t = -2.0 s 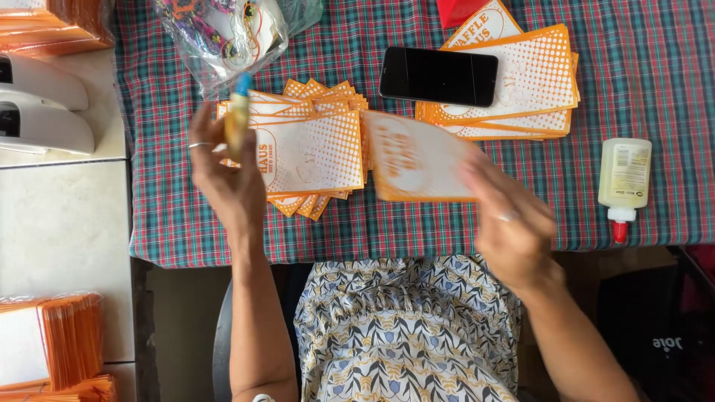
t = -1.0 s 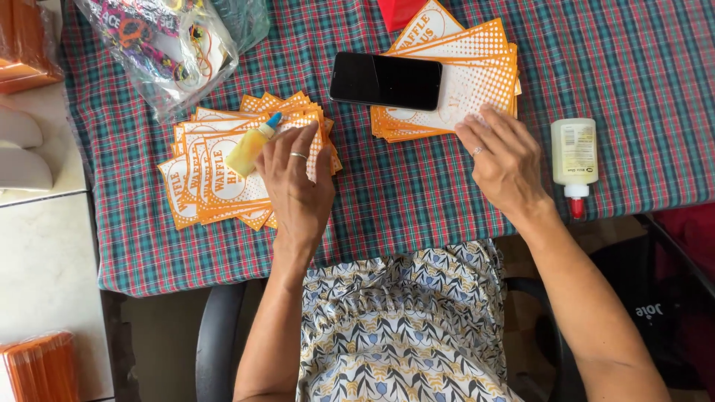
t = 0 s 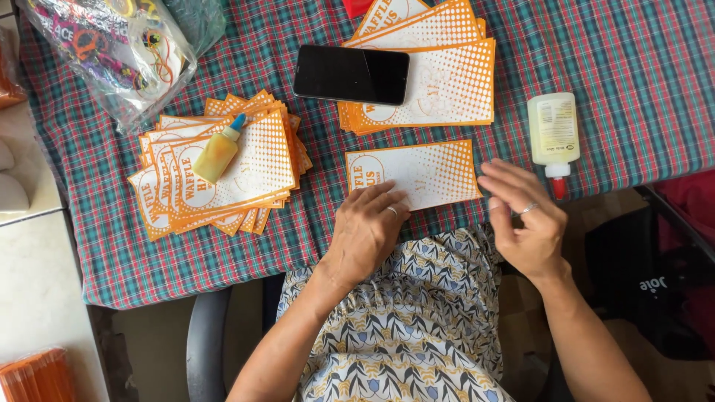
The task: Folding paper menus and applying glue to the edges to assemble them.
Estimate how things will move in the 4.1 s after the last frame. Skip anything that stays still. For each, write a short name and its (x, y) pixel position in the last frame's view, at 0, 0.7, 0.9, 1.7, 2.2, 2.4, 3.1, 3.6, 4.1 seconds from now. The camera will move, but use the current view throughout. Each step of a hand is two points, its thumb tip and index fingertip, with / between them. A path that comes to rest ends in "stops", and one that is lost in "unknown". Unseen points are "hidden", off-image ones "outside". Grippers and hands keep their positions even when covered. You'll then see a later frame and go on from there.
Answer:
large glue bottle with red cap: (554, 136) (554, 136) (554, 136) (530, 150) (520, 135) (514, 121) (535, 184) (468, 208) (421, 206)
orange and white paper menu: (412, 176) (413, 179) (408, 175) (399, 155) (396, 154) (397, 161) (396, 163) (392, 164) (389, 159)
left hand: (410, 212)/(407, 214) (474, 257)/(471, 253) (431, 208)/(450, 186) (446, 189)/(433, 133) (448, 193)/(432, 132) (447, 193)/(432, 132) (448, 194)/(429, 133) (432, 164)/(431, 163) (415, 150)/(423, 179)
right hand: (494, 193)/(477, 178) (470, 190)/(450, 188) (512, 170)/(483, 153) (509, 158)/(534, 144) (501, 143)/(524, 125) (496, 128)/(522, 109) (520, 193)/(541, 174) (454, 216)/(470, 196) (408, 219)/(425, 188)

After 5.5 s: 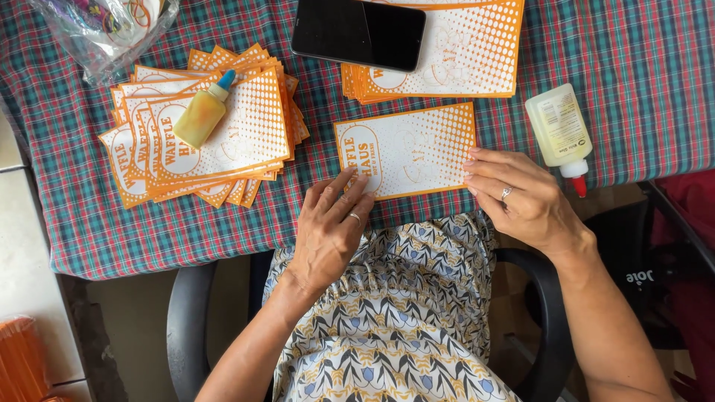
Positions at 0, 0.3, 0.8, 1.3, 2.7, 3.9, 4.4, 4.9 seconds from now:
small yellow glue bottle with blue cap: (203, 114) (203, 114) (203, 114) (203, 114) (79, 92) (192, 114) stops
orange and white paper menu: (407, 152) (407, 152) (410, 156) (411, 153) (221, 116) stops
orange and white paper menu: (449, 48) (449, 48) (449, 48) (449, 48) (449, 48) (454, 55) (408, 170) (409, 160)
left hand: (366, 200)/(372, 198) (370, 217)/(373, 194) (448, 161)/(444, 140) (417, 206)/(334, 122) (96, 108)/(11, 98) (319, 107)/(310, 79) (392, 156)/(395, 150) (395, 174)/(395, 158)
right hand: (467, 181)/(461, 183) (469, 189)/(463, 155) (474, 190)/(463, 116) (476, 192)/(464, 112) (209, 171)/(195, 131) (462, 74)/(461, 78) (425, 195)/(421, 194) (498, 158)/(491, 145)

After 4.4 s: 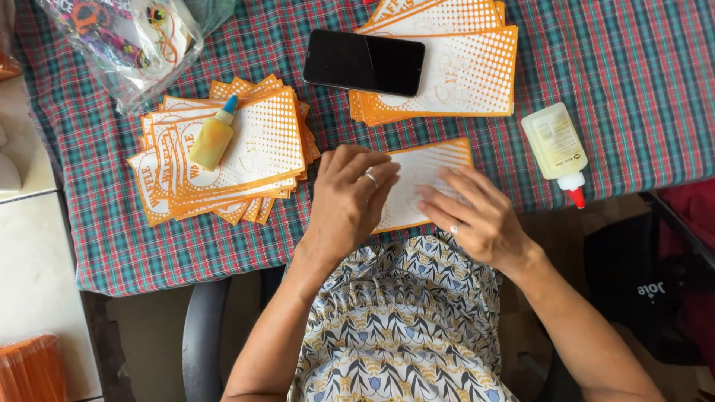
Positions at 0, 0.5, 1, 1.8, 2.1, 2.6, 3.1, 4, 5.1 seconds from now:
large glue bottle with red cap: (556, 147) (556, 147) (556, 147) (539, 149) (528, 152) (522, 134) (539, 183) (409, 216) (553, 153)
orange and white paper menu: (411, 186) (412, 178) (414, 175) (398, 159) (398, 158) (397, 158) (394, 155) (391, 152) (396, 179)
left hand: (395, 174)/(399, 169) (399, 191)/(399, 176) (488, 281)/(466, 249) (442, 195)/(423, 142) (441, 196)/(423, 137) (441, 197)/(423, 140) (439, 197)/(423, 140) (395, 158)/(412, 182) (357, 229)/(365, 218)
right hand: (428, 210)/(425, 209) (495, 175)/(488, 162) (466, 174)/(448, 176) (526, 158)/(551, 147) (515, 161)/(540, 139) (507, 141)/(536, 124) (527, 193)/(553, 169) (404, 230)/(409, 208) (454, 204)/(448, 197)

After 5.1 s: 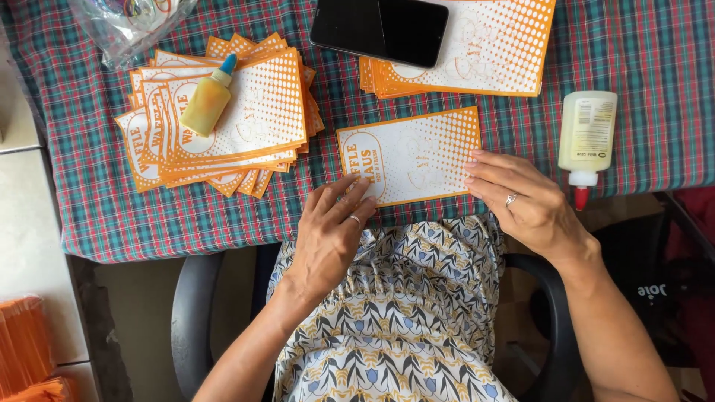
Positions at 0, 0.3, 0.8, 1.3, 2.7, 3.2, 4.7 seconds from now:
orange and white paper menu: (410, 157) (410, 157) (412, 158) (411, 161) (240, 102) stops
orange and white paper menu: (474, 44) (474, 44) (474, 44) (474, 44) (474, 44) (479, 112) (428, 155)
left hand: (364, 209)/(373, 198) (372, 208)/(373, 198) (401, 188)/(415, 167) (351, 168)/(331, 133) (240, 116)/(186, 76) (321, 123)/(316, 93) (462, 164)/(467, 134)
right hand: (471, 188)/(466, 180) (467, 188)/(464, 166) (475, 191)/(469, 117) (477, 193)/(466, 117) (399, 90)/(384, 47) (504, 174)/(466, 153) (572, 147)/(617, 105)

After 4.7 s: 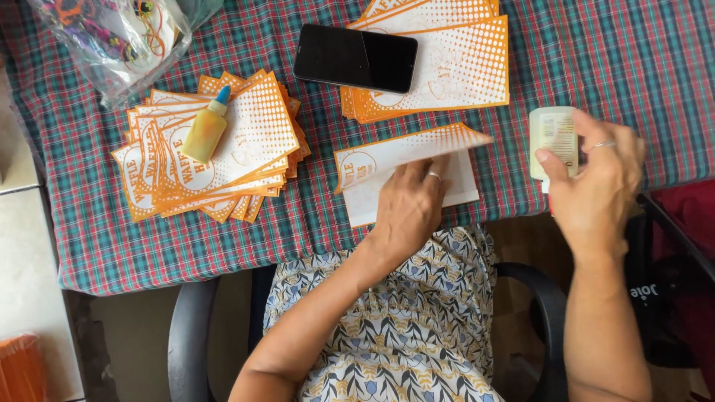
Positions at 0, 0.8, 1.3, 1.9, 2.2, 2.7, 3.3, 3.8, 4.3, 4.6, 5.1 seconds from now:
large glue bottle with red cap: (554, 151) (536, 147) (532, 127) (549, 177) (503, 194) (407, 210) (544, 148) stops
orange and white paper menu: (409, 172) (402, 160) (403, 158) (402, 159) (405, 171) (405, 165) (405, 177) (403, 175) (403, 174) (405, 175) (409, 175)
left hand: (441, 178)/(443, 151) (454, 186)/(441, 128) (454, 188)/(439, 128) (451, 188)/(438, 129) (440, 166)/(426, 174) (430, 147)/(434, 163) (410, 240)/(427, 244) (368, 225)/(377, 214) (372, 225)/(376, 217) (380, 223)/(376, 218) (423, 209)/(364, 141)
right hand: (539, 157)/(574, 118) (526, 153)/(551, 134) (518, 133)/(545, 112) (538, 186)/(565, 165) (492, 203)/(514, 186) (410, 221)/(418, 204) (550, 137)/(584, 110) (466, 202)/(462, 197) (462, 198)/(461, 194) (470, 202)/(455, 140) (468, 201)/(455, 132)

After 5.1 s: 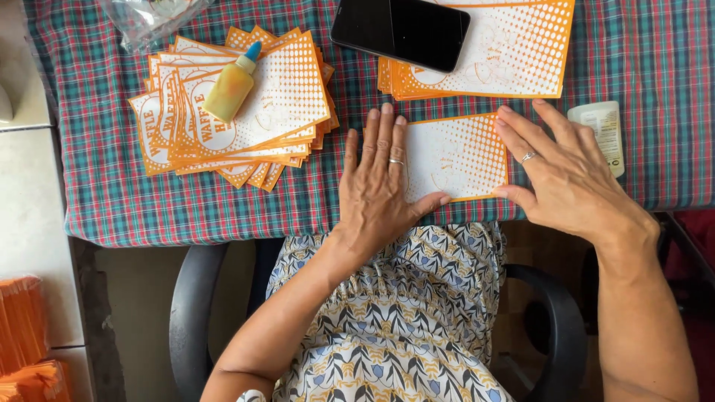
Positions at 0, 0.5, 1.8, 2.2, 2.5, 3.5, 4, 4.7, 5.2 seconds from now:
large glue bottle with red cap: (599, 143) (599, 143) (599, 143) (599, 143) (599, 143) (599, 143) (599, 143) (596, 153) (701, 200)
orange and white paper menu: (439, 160) (249, 109) stops
orange and white paper menu: (496, 47) (496, 47) (490, 48) (496, 81) (498, 77) (457, 157) (468, 155) (450, 146) (449, 130)
left hand: (452, 196)/(400, 117) (446, 251)/(405, 137) (254, 94)/(216, 63) (364, 115)/(369, 93) (432, 128)/(450, 109) (432, 168)/(438, 155) (460, 160)/(455, 135) (484, 161)/(479, 114) (487, 169)/(476, 114)
right hand: (500, 194)/(499, 118) (437, 224)/(450, 142) (481, 108)/(485, 50) (514, 168)/(494, 156) (479, 123)/(490, 99) (573, 193)/(539, 173) (519, 179)/(494, 181) (586, 162)/(607, 136) outside

